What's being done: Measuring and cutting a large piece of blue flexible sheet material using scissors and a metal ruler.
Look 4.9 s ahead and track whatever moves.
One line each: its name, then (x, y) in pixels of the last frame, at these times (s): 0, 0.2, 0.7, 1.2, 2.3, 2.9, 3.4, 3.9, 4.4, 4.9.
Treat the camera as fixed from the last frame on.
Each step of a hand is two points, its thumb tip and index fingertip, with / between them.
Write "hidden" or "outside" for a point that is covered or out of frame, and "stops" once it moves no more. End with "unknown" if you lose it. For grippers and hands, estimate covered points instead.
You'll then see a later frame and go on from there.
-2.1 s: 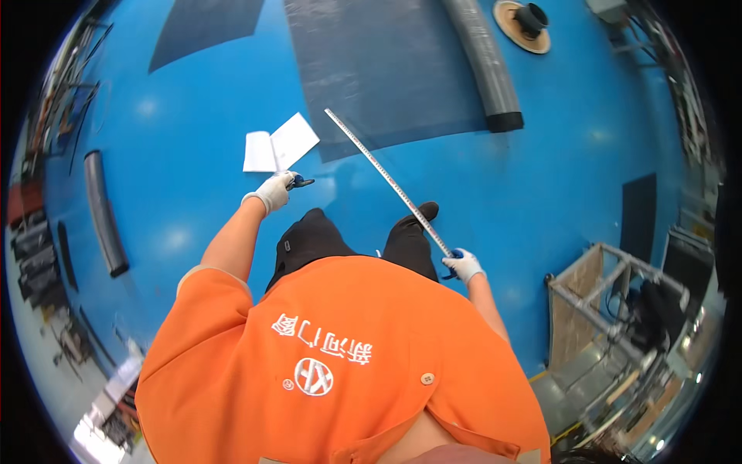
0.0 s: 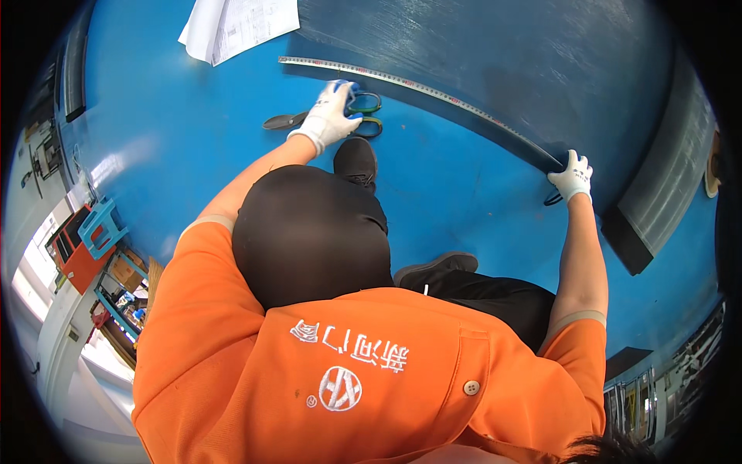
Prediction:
blue and yellow tape measure: (565, 169) (565, 169) (565, 181) (565, 181) (574, 198) (568, 190) (567, 186) stops
large green-handled shears: (328, 117) (328, 116) (379, 123) (424, 166) (502, 211) stops
left hand: (357, 117)/(352, 88) (317, 125)/(312, 96) (365, 143)/(374, 120) (429, 187)/(430, 174) (424, 193)/(423, 155) (394, 79)/(366, 52) (329, 53)/(292, 52) (256, 40)/(235, 43) (362, 63)/(350, 42) (420, 104)/(415, 76)
right hand: (554, 177)/(569, 152) (552, 179)/(569, 155) (456, 166)/(447, 139) (472, 194)/(464, 169) (549, 201)/(569, 176) (556, 190)/(569, 165) (557, 193)/(569, 169) (562, 197)/(571, 169) (563, 193)/(578, 170) (563, 188)/(580, 171)

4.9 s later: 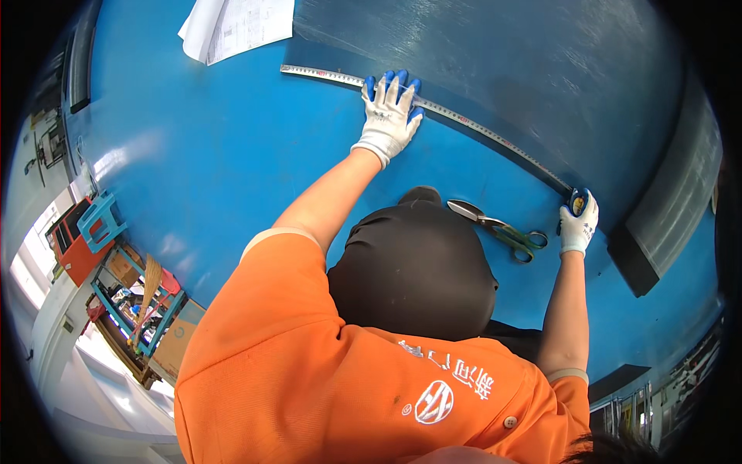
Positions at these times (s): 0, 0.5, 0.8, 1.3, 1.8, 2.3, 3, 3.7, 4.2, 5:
large green-handled shears: (496, 227) (496, 227) (496, 227) (496, 227) (499, 228) (494, 235) (514, 232) (513, 225) (509, 223) (508, 229)
left hand: (420, 115)/(415, 84) (441, 131)/(448, 101) (475, 163)/(497, 147) (478, 168)/(500, 149) (482, 167)/(504, 147) (457, 143)/(451, 125) (432, 102)/(432, 108) (443, 117)/(446, 101) (446, 109)/(444, 93) unknown
right hand: (567, 207)/(586, 190) (565, 207)/(583, 191) (566, 205)/(582, 187) (563, 206)/(583, 186) (519, 258)/(529, 236) (507, 270)/(510, 247) (493, 250)/(478, 247) (489, 249)/(483, 240) (487, 248)/(477, 238) (482, 248)/(480, 241)

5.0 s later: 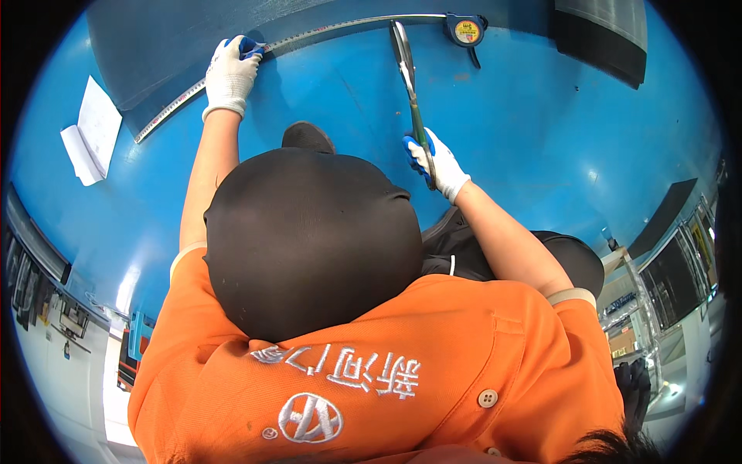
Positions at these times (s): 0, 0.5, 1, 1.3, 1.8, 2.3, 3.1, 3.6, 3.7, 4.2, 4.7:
blue and yellow tape measure: (465, 29) (468, 30) (465, 30) (467, 30) (467, 31) (467, 32) (486, 36) (495, 32) (503, 33) (544, 47) outside
large green-handled shears: (414, 102) (414, 100) (414, 102) (413, 102) (413, 102) (413, 101) (407, 90) (410, 87) (409, 84) (405, 69) (401, 68)
right hand: (407, 141)/(405, 135) (407, 145)/(408, 135) (407, 143)/(405, 136) (406, 144)/(405, 136) (404, 143)/(404, 139) (404, 143)/(408, 142) (397, 126)/(395, 122) (399, 129)/(404, 127) (396, 121)/(402, 121) (392, 108)/(406, 113) (391, 107)/(395, 109)

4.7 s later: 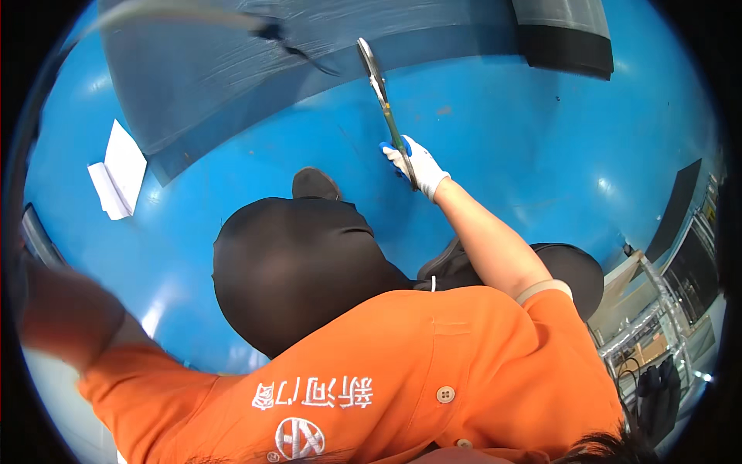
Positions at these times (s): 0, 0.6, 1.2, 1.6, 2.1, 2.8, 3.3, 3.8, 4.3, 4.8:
blue and yellow tape measure: (269, 29) (124, 232) (188, 287) stops
large green-handled shears: (387, 111) (388, 114) (389, 107) (384, 103) (383, 97) (376, 69) (368, 42) (365, 42) (362, 23) (355, 5)
dark mesh sheet with clear film: (301, 46) (301, 46) (301, 46) (293, 43) (293, 42) (288, 22) (280, 20) (272, 18) (267, 16) (250, 3)
left hand: (83, 141)/(84, 123) (150, 284)/(156, 288) (311, 119)/(284, 77) (330, 86)/(327, 48) (325, 77)/(330, 47) (322, 78)/(328, 48) unknown
right hand: (383, 148)/(389, 150) (386, 151)/(388, 154) (385, 146)/(388, 148) (380, 141)/(382, 147) (377, 136)/(384, 141) (372, 104)/(383, 114) (365, 77)/(374, 90) (358, 73)/(372, 92) (353, 54)/(370, 73) (348, 30)/(367, 50)

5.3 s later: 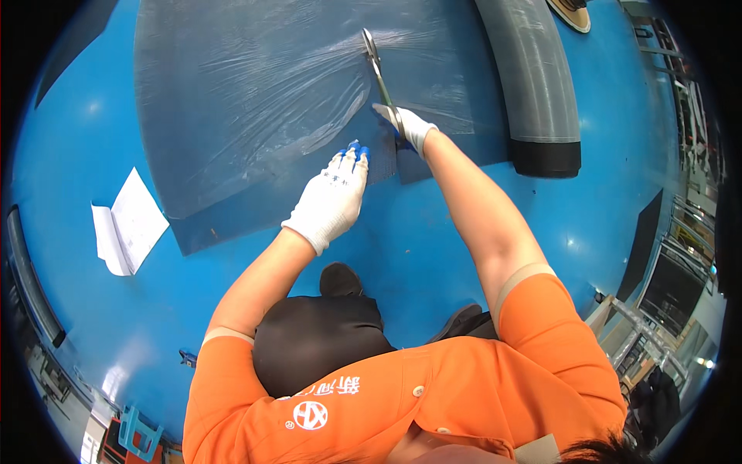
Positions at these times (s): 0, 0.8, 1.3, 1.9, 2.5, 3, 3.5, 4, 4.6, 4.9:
large green-handled shears: (380, 81) (376, 65) (367, 69) (363, 60) (371, 56) (371, 58) (366, 52) (366, 47) (357, 12) (356, 5)
dark mesh sheet with clear film: (307, 93) (288, 79) outside outside outside outside outside outside outside outside
left hand: (353, 182)/(358, 152) (335, 177)/(339, 142) (290, 138)/(289, 108) (280, 123)/(278, 89) (247, 111)/(251, 73) (243, 114)/(243, 85) (227, 106)/(225, 70) (219, 112)/(220, 73) (195, 128)/(194, 90) (171, 141)/(169, 100)
right hand: (374, 107)/(375, 127) (364, 86)/(370, 104) (344, 79)/(354, 102) (344, 75)/(353, 96) (357, 73)/(362, 92) (358, 77)/(364, 94) (356, 73)/(362, 89) (357, 69)/(366, 82) (348, 33)/(357, 49) (346, 24)/(355, 37)

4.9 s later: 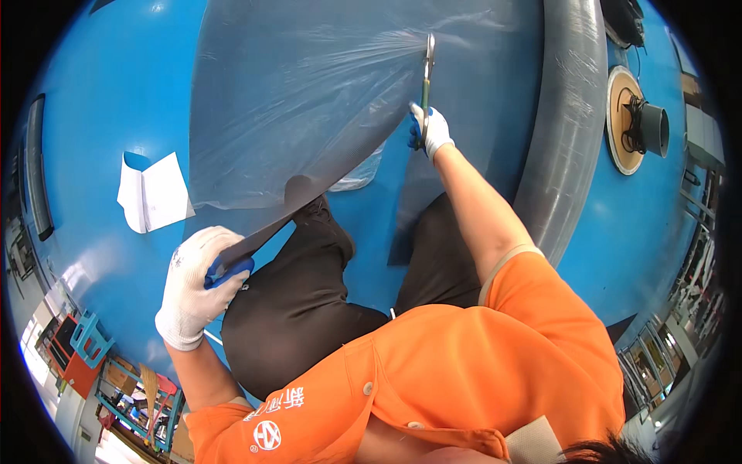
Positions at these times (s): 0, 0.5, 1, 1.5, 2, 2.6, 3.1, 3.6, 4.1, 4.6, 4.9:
large green-handled shears: (427, 86) (427, 71) (432, 53) (436, 39) (417, 119) (410, 162) (412, 117) (422, 68) (423, 60) (424, 59) (426, 50)
dark mesh sheet with clear film: (336, 87) (320, 82) (318, 79) (314, 73) (329, 65) (362, 30) (352, 41) (332, 44) (326, 44) stops
left hand: (243, 279)/(241, 247) (223, 283)/(215, 252) (207, 288)/(197, 253) (196, 293)/(189, 259) (170, 239)/(163, 218) (100, 194)/(95, 178) (122, 172)/(121, 150) (84, 159)/(85, 139) (84, 162)/(85, 144) (84, 176)/(84, 158) (80, 187)/(80, 170)
right hand: (408, 103)/(410, 118) (410, 86)/(412, 100) (416, 62)/(415, 80) (418, 44)/(419, 63) (398, 146)/(403, 151) (396, 183)/(398, 193) (394, 141)/(399, 155) (405, 88)/(405, 101) (405, 79)/(407, 92) (405, 80)/(410, 92) (407, 70)/(411, 82)

